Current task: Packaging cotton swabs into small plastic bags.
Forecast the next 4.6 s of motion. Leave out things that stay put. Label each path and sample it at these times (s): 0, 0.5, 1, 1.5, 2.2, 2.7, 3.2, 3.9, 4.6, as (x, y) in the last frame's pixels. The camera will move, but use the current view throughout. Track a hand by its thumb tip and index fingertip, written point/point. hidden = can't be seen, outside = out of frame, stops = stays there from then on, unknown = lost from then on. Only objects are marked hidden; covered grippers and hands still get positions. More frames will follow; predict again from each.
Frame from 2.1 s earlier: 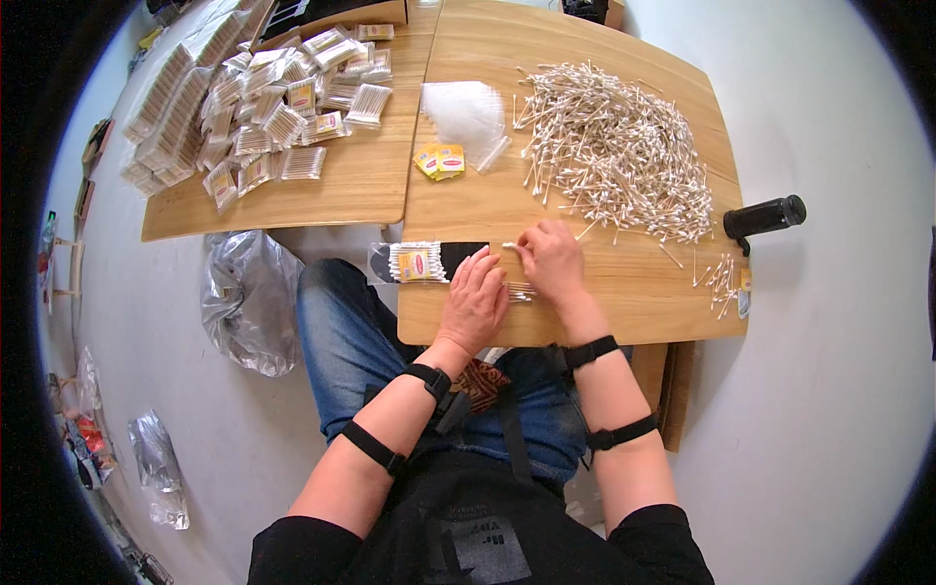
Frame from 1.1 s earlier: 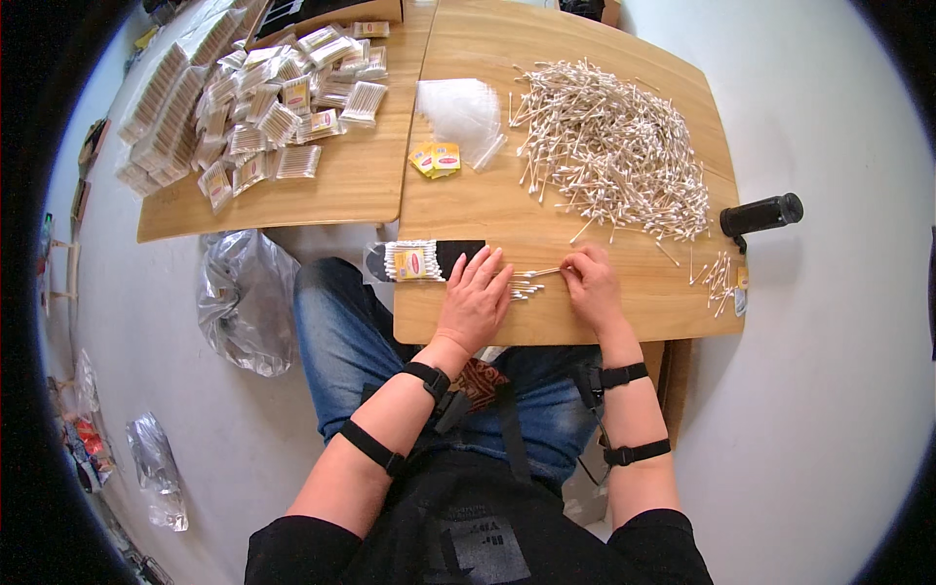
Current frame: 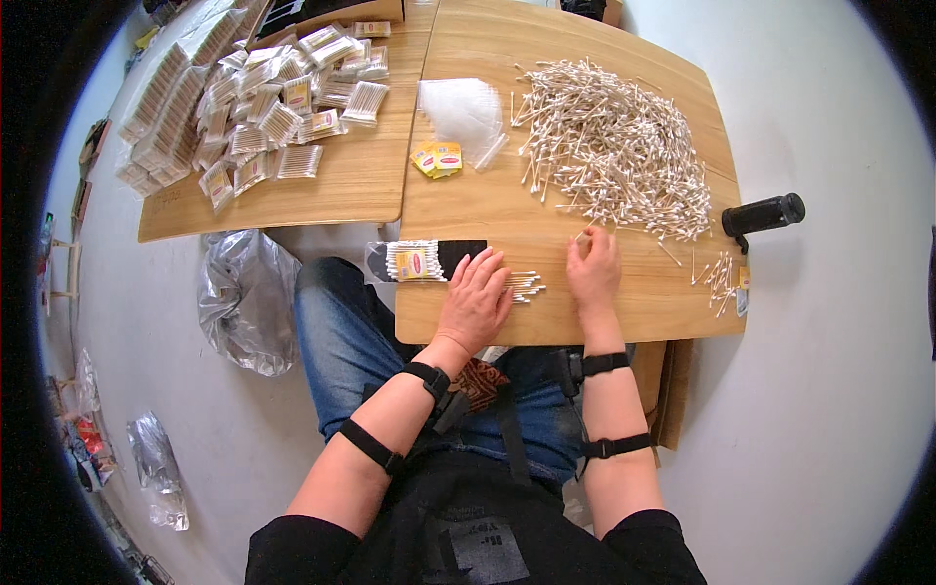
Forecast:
left hand: (510, 291)/(506, 270) (508, 290)/(506, 266) (511, 296)/(507, 273) (498, 302)/(504, 264) (517, 294)/(509, 254) (520, 298)/(507, 253) stops
right hand: (571, 246)/(580, 237) (558, 261)/(558, 251) (569, 223)/(572, 214) (554, 231)/(558, 228) (519, 299)/(540, 257) (512, 298)/(520, 255) (511, 293)/(519, 251) (516, 288)/(520, 254) (539, 291)/(531, 286)

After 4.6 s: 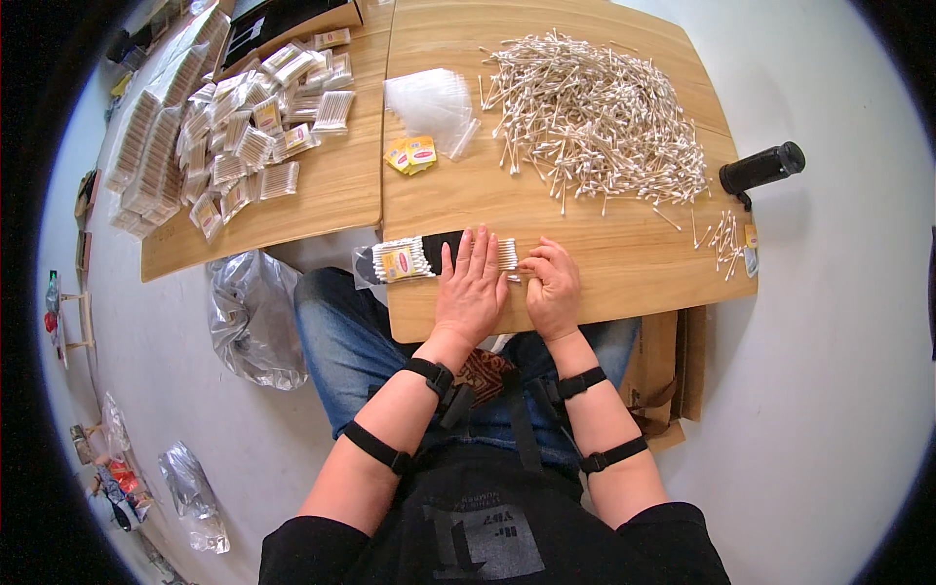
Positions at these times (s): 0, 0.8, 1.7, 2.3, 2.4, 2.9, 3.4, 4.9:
small bunch of cotton swabs: (503, 259) (503, 259) (503, 260) (505, 259) (503, 259) (503, 257) (488, 256) (438, 252)
left hand: (502, 278)/(489, 235) (501, 278)/(489, 236) (502, 278)/(489, 236) (503, 277)/(490, 236) (501, 276)/(488, 235) (500, 271)/(493, 235) (382, 244)/(369, 239) (380, 237)/(384, 255)
right hand: (533, 274)/(523, 270) (533, 273)/(522, 263) (527, 271)/(519, 253) (523, 268)/(517, 247) (519, 266)/(515, 239) (507, 276)/(508, 240) (502, 274)/(504, 235) (421, 288)/(439, 232)

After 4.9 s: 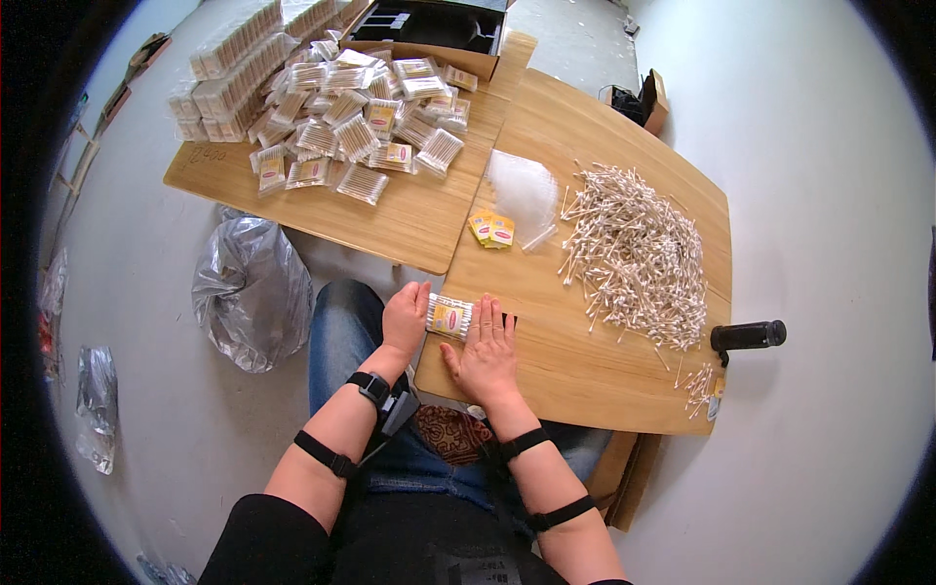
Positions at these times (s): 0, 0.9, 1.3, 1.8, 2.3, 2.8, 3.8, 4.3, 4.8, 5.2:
clear plastic swab bag with yellow label: (448, 316) (423, 302) (426, 308) (447, 317) stops
large pile of loose cotton swabs: (635, 254) (635, 254) (635, 254) (635, 254) (626, 257) (617, 246) (627, 248) stops
left hand: (427, 284)/(420, 300) (400, 272)/(402, 288) (451, 310)/(452, 299) (541, 370)/(552, 350) (533, 375)/(546, 354) (538, 376)/(550, 355) (521, 358)/(532, 332) (524, 362)/(532, 342) (522, 360)/(531, 337) (522, 357)/(531, 331)
right hand: (445, 345)/(481, 303) (434, 331)/(468, 293) (582, 354)/(616, 340) (606, 365)/(631, 347) (679, 321)/(695, 323) (623, 290)/(642, 288) (561, 355)/(585, 331) (545, 362)/(556, 339) (552, 353)/(558, 350) (557, 351)/(564, 351)

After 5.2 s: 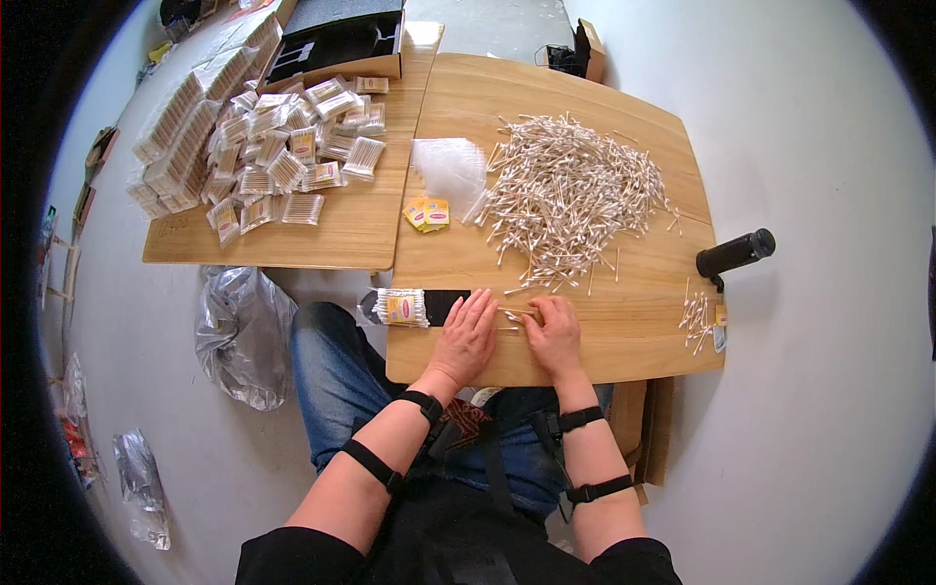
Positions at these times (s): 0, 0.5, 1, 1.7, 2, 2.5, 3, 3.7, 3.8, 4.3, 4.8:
small bunch of cotton swabs: (510, 317) (514, 319) (512, 321) (506, 331) stops
left hand: (492, 330)/(494, 301) (491, 331)/(493, 304) (493, 336)/(493, 328) (495, 332)/(493, 320) (488, 331)/(492, 317) (495, 329)/(495, 314) (495, 336)/(495, 325) (500, 333)/(500, 306) stops
right hand: (527, 316)/(534, 313) (534, 323)/(540, 320) (538, 321)/(540, 313) (525, 300)/(525, 290) (529, 309)/(533, 303) (519, 306)/(521, 299) (540, 315)/(543, 312) (524, 301)/(524, 292) (520, 291)/(523, 280) (520, 323)/(520, 311) (509, 304)/(513, 299)

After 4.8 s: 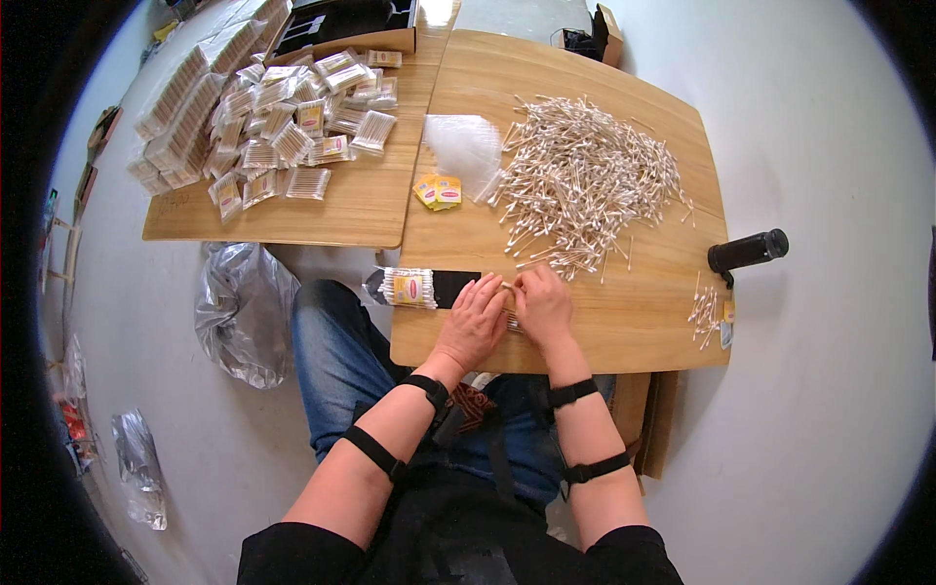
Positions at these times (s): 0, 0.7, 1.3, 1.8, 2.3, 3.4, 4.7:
small bunch of cotton swabs: (513, 320) (516, 316) (517, 314) (518, 316) (518, 319) (514, 316) (493, 307)
right hand: (519, 287)/(522, 282) (522, 286)/(524, 280) (535, 290)/(539, 284) (562, 296)/(567, 293) (546, 259)/(551, 258) (521, 331)/(541, 297) (498, 320)/(515, 285)

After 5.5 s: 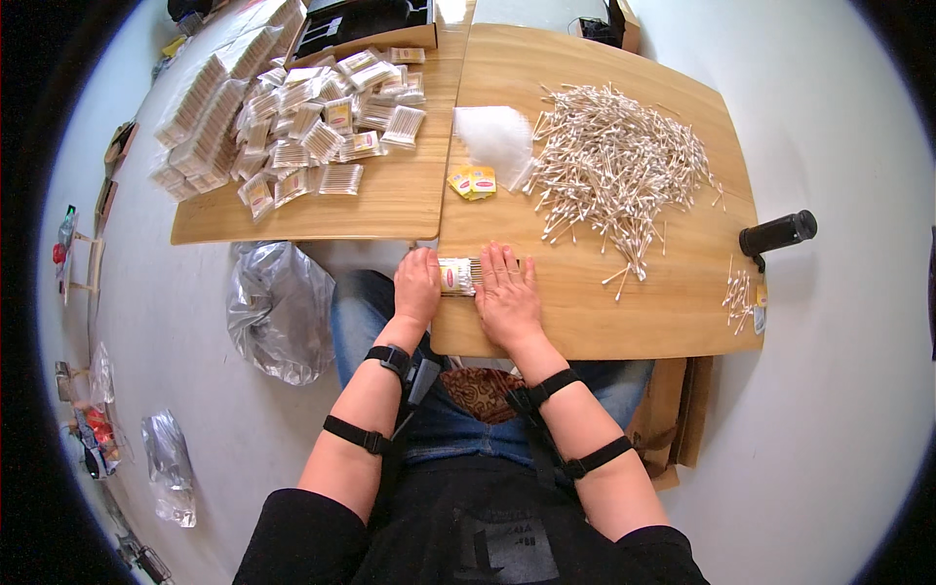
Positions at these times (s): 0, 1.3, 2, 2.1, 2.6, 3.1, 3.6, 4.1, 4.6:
clear plastic swab bag with yellow label: (452, 276) (448, 275) (449, 270) (448, 275) (417, 286) (511, 304) (524, 332) (507, 330) hidden
left hand: (432, 253)/(430, 257) (441, 279)/(445, 242) (437, 274)/(440, 239) (435, 276)/(438, 242) (408, 297)/(400, 261) (500, 320)/(507, 278) (525, 335)/(529, 304) stops
right hand: (476, 287)/(485, 250) (447, 308)/(472, 254) (440, 311)/(463, 260) (440, 314)/(461, 263) (406, 328)/(427, 274) (492, 336)/(514, 297) (514, 358)/(529, 317) (493, 344)/(514, 310) (496, 360)/(509, 313)

